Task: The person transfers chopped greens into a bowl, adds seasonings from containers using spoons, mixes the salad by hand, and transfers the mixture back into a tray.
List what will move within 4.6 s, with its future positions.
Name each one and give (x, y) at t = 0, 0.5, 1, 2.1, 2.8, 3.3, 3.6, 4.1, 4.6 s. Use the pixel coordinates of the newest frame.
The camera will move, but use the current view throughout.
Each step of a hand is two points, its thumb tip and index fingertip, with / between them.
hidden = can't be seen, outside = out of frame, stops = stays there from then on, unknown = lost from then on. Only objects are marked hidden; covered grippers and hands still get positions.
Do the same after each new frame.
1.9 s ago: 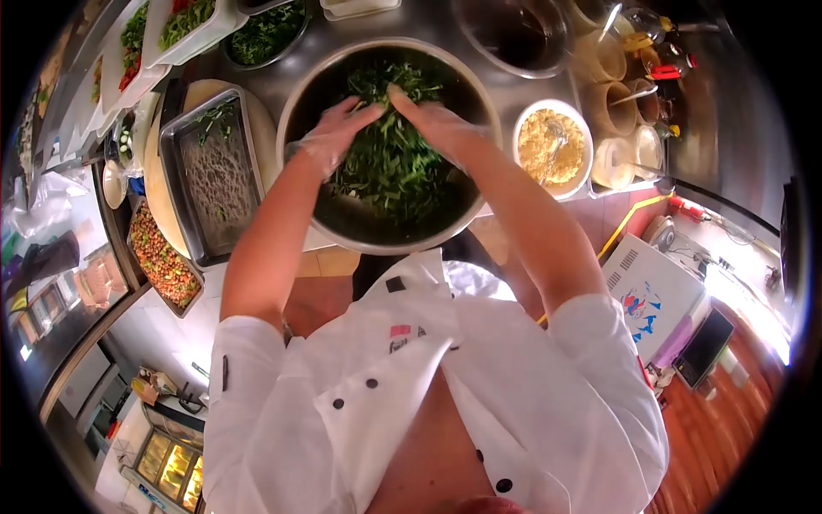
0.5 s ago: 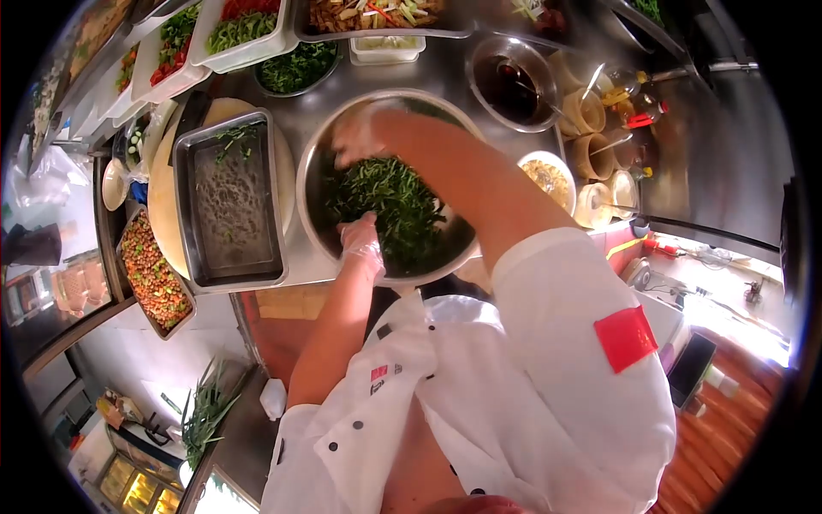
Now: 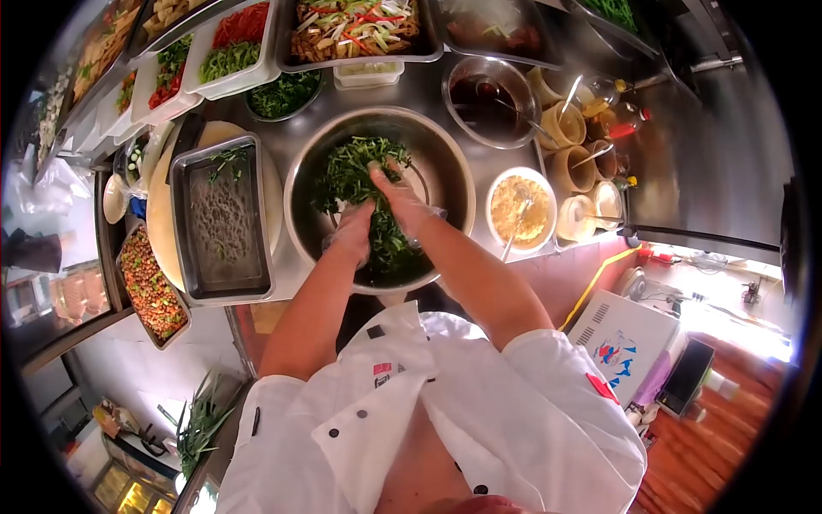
chopped leafy greens: (369, 193) (379, 196) (381, 199) (385, 197) (385, 190) (388, 194) (385, 197) (386, 202) (387, 204)
left hand: (368, 200)/(372, 196) (346, 190)/(336, 170) (358, 157)/(341, 158) (388, 179)/(380, 184) (382, 198)/(377, 198) (374, 211)/(390, 212) (358, 220)/(357, 203) (364, 175)/(341, 175) (373, 205)/(345, 216)
right hand: (382, 165)/(381, 163) (414, 140)/(422, 155) (386, 154)/(399, 164) (391, 186)/(395, 178) (392, 194)/(397, 201) (412, 199)/(384, 208) (393, 222)/(417, 205) (439, 161)/(434, 172) (412, 204)/(391, 217)

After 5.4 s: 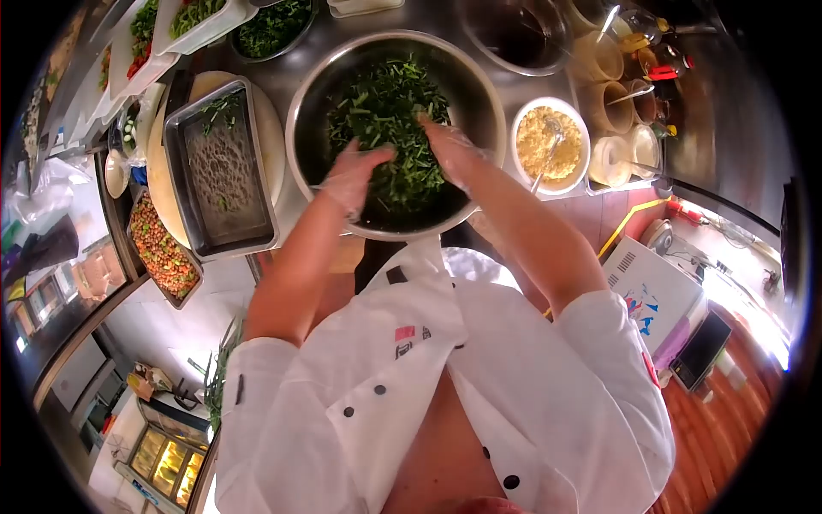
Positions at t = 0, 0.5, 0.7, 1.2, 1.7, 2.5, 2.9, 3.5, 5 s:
left hand: (386, 146)/(370, 131) (365, 110)/(351, 101) (394, 88)/(356, 84) (401, 117)/(370, 121) (382, 135)/(387, 132) (400, 79)/(364, 79) (371, 78)/(361, 81) (371, 67)/(350, 83) (377, 145)/(375, 132)
right hand: (420, 113)/(417, 130) (438, 83)/(444, 100) (427, 69)/(431, 88) (418, 138)/(408, 148) (394, 102)/(402, 105) (396, 74)/(404, 101) (439, 57)/(455, 84) (418, 62)/(440, 85) (436, 110)/(422, 131)

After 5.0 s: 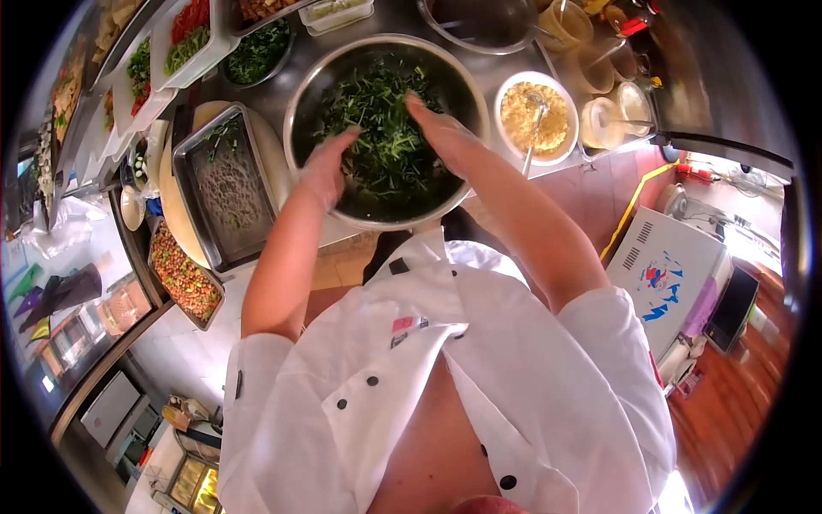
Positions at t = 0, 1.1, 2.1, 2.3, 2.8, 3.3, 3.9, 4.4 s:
chopped leafy greens: (383, 128) (380, 128) (380, 127) (371, 129) (362, 123) (381, 123) (393, 135) (384, 137)
left hand: (364, 141)/(363, 132) (343, 108)/(331, 107) (377, 114)/(362, 125) (345, 141)/(351, 139) (378, 124)/(374, 115) (362, 120)/(338, 110) (387, 79)/(360, 80) (391, 97)/(366, 100)
right hand: (412, 99)/(407, 124) (426, 68)/(431, 91) (392, 120)/(380, 141) (369, 139)/(388, 114) (372, 108)/(380, 115) (403, 53)/(399, 88) (389, 63)/(395, 82) (401, 136)/(391, 143)

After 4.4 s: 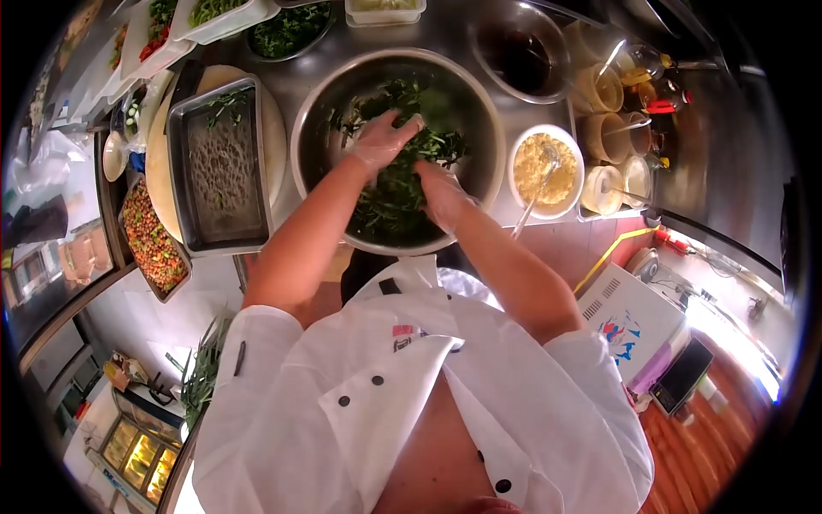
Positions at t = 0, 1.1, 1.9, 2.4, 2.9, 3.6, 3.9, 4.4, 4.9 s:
chopped leafy greens: (398, 155) (399, 145) (392, 143) (393, 128) (408, 134) (412, 133) (408, 142) (410, 140) (404, 134)
left hand: (420, 119)/(389, 112) (402, 89)/(366, 97) (352, 159)/(374, 159) (367, 129)/(389, 127) (389, 99)/(354, 93) (409, 72)/(382, 72) (396, 66)/(381, 84) (392, 90)/(391, 93) (372, 132)/(375, 137)
right hand: (416, 159)/(402, 162) (424, 77)/(434, 99) (409, 89)/(424, 85) (403, 146)/(430, 120) (441, 70)/(436, 91) (436, 51)/(427, 65) (410, 59)/(419, 87) (393, 86)/(410, 92) (440, 118)/(434, 133)

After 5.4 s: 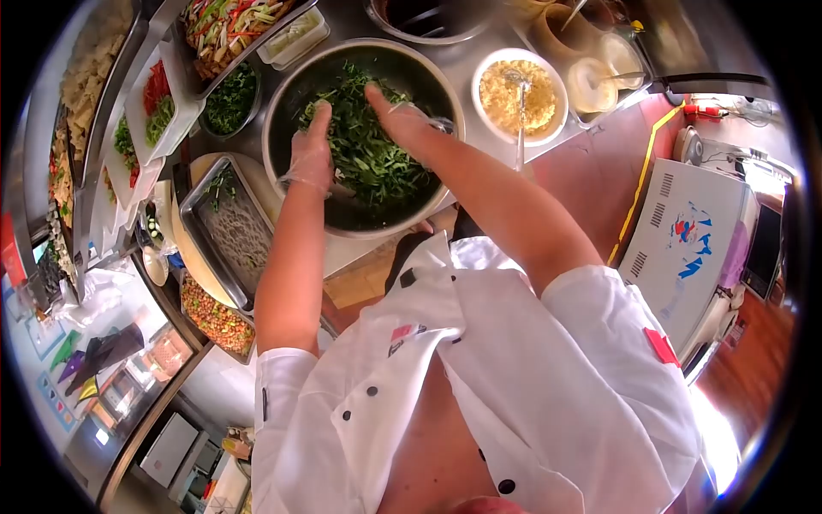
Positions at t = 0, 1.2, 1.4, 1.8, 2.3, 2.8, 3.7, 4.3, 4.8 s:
left hand: (326, 109)/(326, 119) (333, 143)/(328, 145) (344, 159)/(350, 161) (347, 140)/(339, 132) (363, 160)/(376, 157) (318, 158)/(308, 153) (332, 98)/(307, 110) (345, 129)/(343, 143) (364, 182)/(366, 183)
right hand: (369, 98)/(384, 114) (377, 119)/(379, 127) (391, 121)/(379, 136) (365, 146)/(378, 149) (380, 135)/(362, 153) (373, 113)/(399, 102) (363, 66)/(387, 79) (359, 118)/(377, 132) (320, 178)/(324, 172)

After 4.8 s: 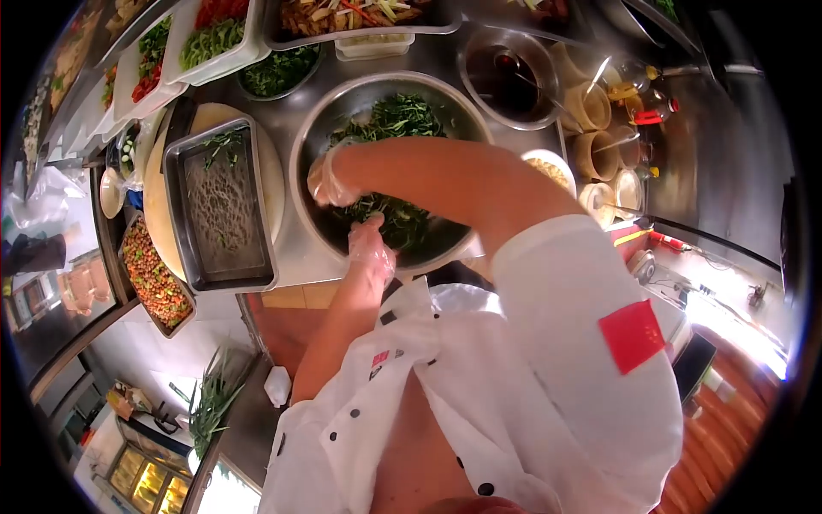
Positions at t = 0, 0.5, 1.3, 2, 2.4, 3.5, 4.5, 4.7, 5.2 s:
left hand: (377, 215)/(374, 213) (377, 168)/(387, 171) (400, 127)/(361, 127) (374, 173)/(379, 171) (359, 160)/(364, 161) (391, 155)/(381, 163) (364, 181)/(376, 190) (391, 166)/(397, 171) (372, 136)/(334, 143)
right hand: (340, 193)/(344, 188) (418, 141)/(419, 144) (424, 107)/(431, 127) (444, 159)/(437, 166) (456, 146)/(454, 158) (421, 174)/(408, 189) (425, 121)/(421, 130) (408, 138)/(397, 153) (433, 106)/(435, 124)

